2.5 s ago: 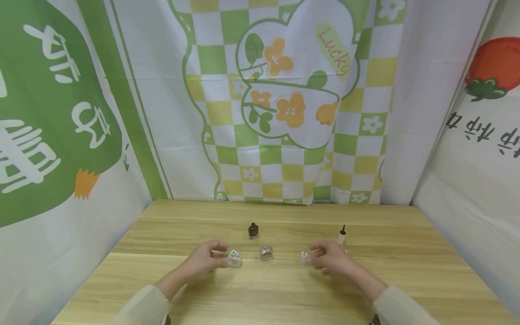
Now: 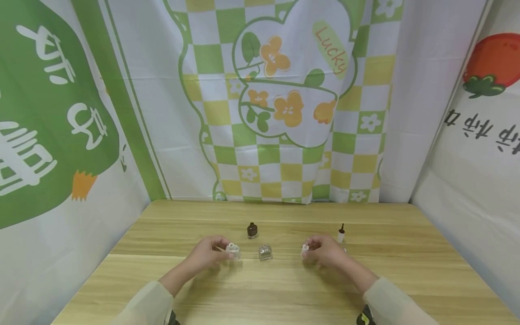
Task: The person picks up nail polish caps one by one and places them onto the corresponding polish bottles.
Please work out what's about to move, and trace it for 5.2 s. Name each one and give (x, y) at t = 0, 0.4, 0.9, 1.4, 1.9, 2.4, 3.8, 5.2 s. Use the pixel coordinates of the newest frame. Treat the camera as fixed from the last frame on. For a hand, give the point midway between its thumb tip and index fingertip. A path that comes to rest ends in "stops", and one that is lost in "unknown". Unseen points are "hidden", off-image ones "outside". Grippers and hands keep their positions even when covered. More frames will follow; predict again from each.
pale white nail polish bottle: (232, 252) (235, 248) (242, 249) (253, 251) (262, 253) (270, 257) (282, 261) (286, 266)
left hand: (227, 249) (229, 247) (237, 247) (247, 250) (257, 251) (264, 254) (277, 257) (282, 262)

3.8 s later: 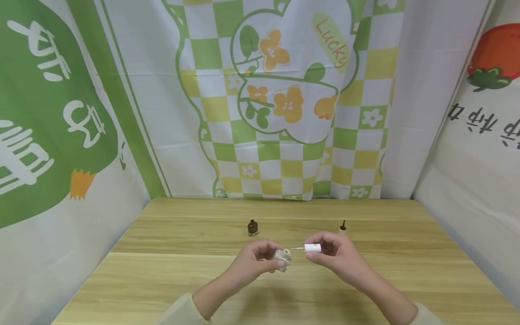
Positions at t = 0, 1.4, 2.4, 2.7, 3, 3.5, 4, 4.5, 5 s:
white nail polish cap with pale brush: (312, 248) (305, 251) (296, 253) stops
right hand: (298, 249) (291, 253) (284, 256) stops

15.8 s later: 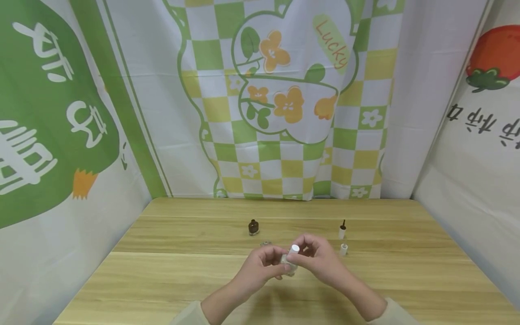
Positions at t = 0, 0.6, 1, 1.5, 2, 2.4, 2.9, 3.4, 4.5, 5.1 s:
pale white nail polish bottle: (288, 265) (289, 264) (289, 264) (289, 265) (290, 263) (290, 259) (293, 254) (297, 244) (300, 229) (297, 229)
white nail polish cap with pale brush: (294, 252) (294, 251) (294, 251) (294, 252) (294, 248) (294, 245) (297, 240) (301, 231) (303, 218) (300, 220)
left hand: (284, 260) (284, 259) (285, 258) (285, 259) (285, 257) (285, 253) (287, 248) (291, 240) (294, 225) (291, 226)
right hand: (282, 252) (281, 249) (282, 251) (282, 253) (283, 250) (283, 246) (286, 241) (290, 231) (292, 217) (290, 219)

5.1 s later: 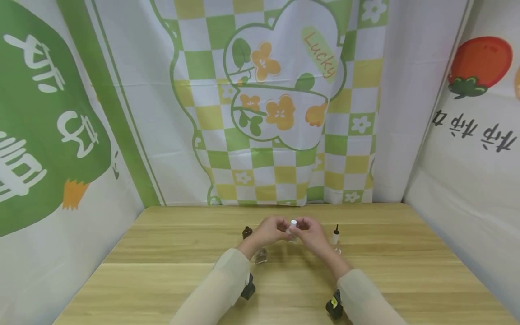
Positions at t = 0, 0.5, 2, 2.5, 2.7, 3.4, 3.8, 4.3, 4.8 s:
white nail polish cap with pale brush: (293, 225) (289, 226) (285, 230) stops
left hand: (285, 231) (281, 232) (278, 236) (277, 236) (277, 236) (276, 232) (276, 227) (273, 223) (262, 225)
right hand: (284, 224) (280, 225) (276, 229) (276, 229) (276, 229) (276, 225) (279, 221) (284, 216) (298, 216)

